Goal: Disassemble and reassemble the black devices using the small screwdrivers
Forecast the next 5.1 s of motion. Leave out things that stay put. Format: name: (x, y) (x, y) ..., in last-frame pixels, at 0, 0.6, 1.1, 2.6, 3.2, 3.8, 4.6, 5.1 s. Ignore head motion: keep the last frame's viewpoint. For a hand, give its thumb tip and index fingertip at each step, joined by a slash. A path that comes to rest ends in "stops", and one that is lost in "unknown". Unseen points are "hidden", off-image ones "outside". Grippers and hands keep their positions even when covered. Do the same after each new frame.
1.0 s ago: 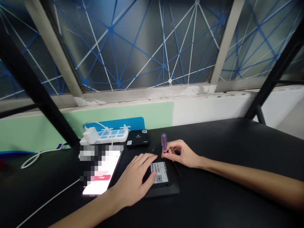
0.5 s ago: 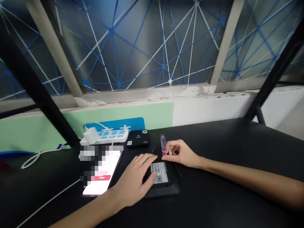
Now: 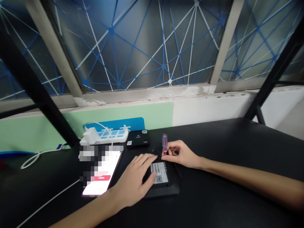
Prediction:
small purple and red screwdriver: (164, 151) (164, 151) (165, 149) (167, 145) (166, 148) stops
left hand: (155, 172)/(160, 157) (155, 172)/(160, 158) (155, 172)/(160, 156) (151, 165)/(156, 156) stops
right hand: (163, 162)/(166, 157) (163, 158)/(165, 156) (164, 156)/(165, 155) (165, 150)/(164, 149) (164, 154)/(161, 152) (162, 154)/(164, 157) (162, 156)/(165, 155) (162, 158)/(163, 155)

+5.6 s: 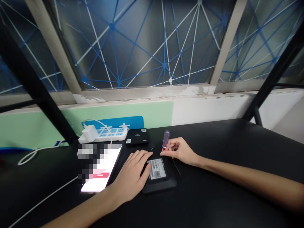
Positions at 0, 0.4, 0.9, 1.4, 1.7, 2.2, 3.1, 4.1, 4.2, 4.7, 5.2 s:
small purple and red screwdriver: (164, 148) (163, 148) (165, 145) (165, 146) (164, 149) (163, 147) (168, 137) (172, 140) (172, 140) (173, 144) (172, 148)
left hand: (150, 163)/(155, 154) (150, 164)/(156, 155) (150, 164)/(155, 154) (150, 163)/(155, 155) (150, 164)/(155, 155) (150, 164)/(155, 155) (149, 165)/(153, 155) (149, 170)/(148, 156) (148, 169)/(145, 156) (148, 164)/(145, 150) (149, 162)/(145, 150)
right hand: (161, 156)/(164, 154) (162, 155)/(161, 154) (163, 151)/(159, 152) (163, 151)/(160, 152) (161, 156)/(162, 153) (161, 154)/(161, 151) (166, 142)/(163, 144) (164, 141)/(164, 147) (165, 140)/(166, 144) (165, 147)/(170, 151) (165, 152)/(168, 156)

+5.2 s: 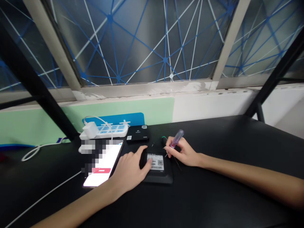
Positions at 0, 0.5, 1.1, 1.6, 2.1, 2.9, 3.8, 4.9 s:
small purple and red screwdriver: (173, 144) (170, 146) (166, 145) (165, 147) (167, 146) (169, 147) stops
left hand: (150, 158)/(146, 146) (149, 159)/(147, 147) (148, 158)/(146, 147) (148, 158)/(145, 148) (148, 158)/(146, 148) (150, 159)/(145, 148) (151, 160)/(148, 152) (151, 160)/(149, 152)
right hand: (165, 148)/(169, 152) (164, 152)/(162, 152) (163, 156)/(165, 151) (162, 154)/(161, 149) (168, 151)/(162, 147) (166, 144)/(164, 145) (165, 158)/(168, 155) (165, 155)/(168, 153)

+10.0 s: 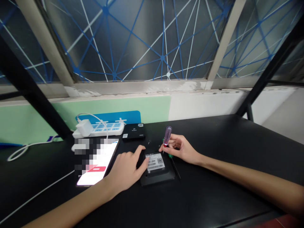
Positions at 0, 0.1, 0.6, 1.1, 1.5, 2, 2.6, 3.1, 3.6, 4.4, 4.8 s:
small purple and red screwdriver: (166, 144) (166, 144) (165, 145) (166, 144) (168, 140) (172, 141) (172, 146) (184, 135) (179, 139) (181, 149) (182, 155)
black device with white barcode label: (156, 166) (156, 166) (156, 166) (155, 166) (155, 166) (156, 166) (155, 166) (155, 166) (155, 167) (152, 171) (153, 170)
left hand: (147, 157)/(144, 150) (148, 157)/(144, 150) (148, 157)/(144, 150) (147, 158)/(144, 150) (147, 157)/(144, 150) (148, 157)/(145, 150) (148, 157)/(145, 150) (147, 157)/(146, 148) (150, 158)/(141, 152) (148, 155)/(150, 154) (154, 168)/(153, 152)
right hand: (163, 150)/(165, 147) (163, 150)/(164, 147) (163, 151)/(162, 148) (164, 150)/(162, 150) (165, 147)/(161, 144) (165, 143)/(164, 143) (164, 148)/(163, 148) (174, 130)/(175, 128) (172, 136)/(171, 125) (170, 139)/(168, 139) (163, 149)/(174, 150)

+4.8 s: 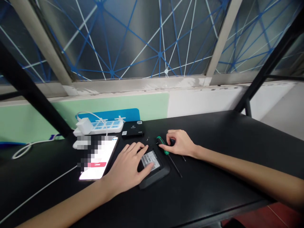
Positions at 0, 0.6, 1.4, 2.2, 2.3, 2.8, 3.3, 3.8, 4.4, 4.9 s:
green and black screwdriver: (168, 154) (168, 147) (174, 133) (174, 131) (174, 132) (178, 129) (174, 123) (163, 123) (161, 123) (157, 128)
left hand: (152, 163)/(151, 148) (149, 157)/(152, 149) (146, 153)/(152, 148) (150, 161)/(152, 147) stops
right hand: (161, 145)/(171, 146) (163, 138)/(171, 145) (176, 121)/(172, 129) (180, 117)/(173, 127) (180, 117)/(174, 127) (183, 114)/(182, 120) (174, 102)/(180, 117) (164, 103)/(169, 115) (161, 104)/(164, 114) (154, 109)/(156, 115)

